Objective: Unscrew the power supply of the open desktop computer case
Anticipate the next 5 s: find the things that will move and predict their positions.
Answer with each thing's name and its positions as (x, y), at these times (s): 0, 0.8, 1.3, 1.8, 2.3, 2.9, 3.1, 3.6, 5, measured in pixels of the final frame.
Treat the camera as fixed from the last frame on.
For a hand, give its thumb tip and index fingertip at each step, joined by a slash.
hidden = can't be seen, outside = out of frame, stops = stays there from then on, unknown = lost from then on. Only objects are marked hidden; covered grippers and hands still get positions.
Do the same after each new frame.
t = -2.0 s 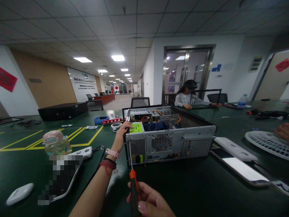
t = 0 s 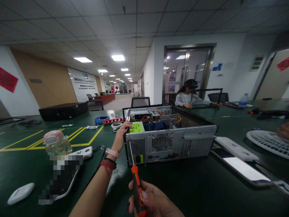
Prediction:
right hand: (142, 191)/(129, 187) (148, 205)/(128, 187) (148, 206)/(128, 186) (147, 200)/(129, 186) (148, 197)/(131, 185) (150, 193)/(133, 184) (150, 193)/(133, 184) (149, 197)/(132, 187) (149, 199)/(129, 187)

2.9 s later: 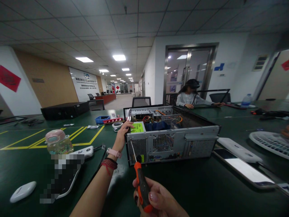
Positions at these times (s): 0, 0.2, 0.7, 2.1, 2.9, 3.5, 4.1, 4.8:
right hand: (151, 194)/(134, 184) (152, 194)/(134, 185) (151, 197)/(133, 187) (150, 200)/(130, 187) (150, 195)/(132, 187) (154, 193)/(133, 188) (143, 185)/(129, 191) (148, 194)/(127, 187)

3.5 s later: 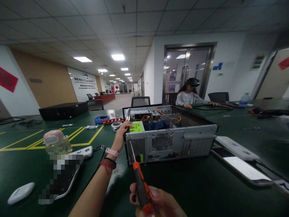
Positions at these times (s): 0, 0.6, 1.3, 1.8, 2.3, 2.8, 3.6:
orange and black screwdriver: (139, 175) (134, 171) (136, 176) stops
right hand: (153, 192)/(132, 188) (141, 184)/(128, 190) (147, 193)/(126, 186) (145, 189)/(129, 187) (145, 190)/(128, 188) (146, 189)/(133, 189) (147, 188)/(128, 183)

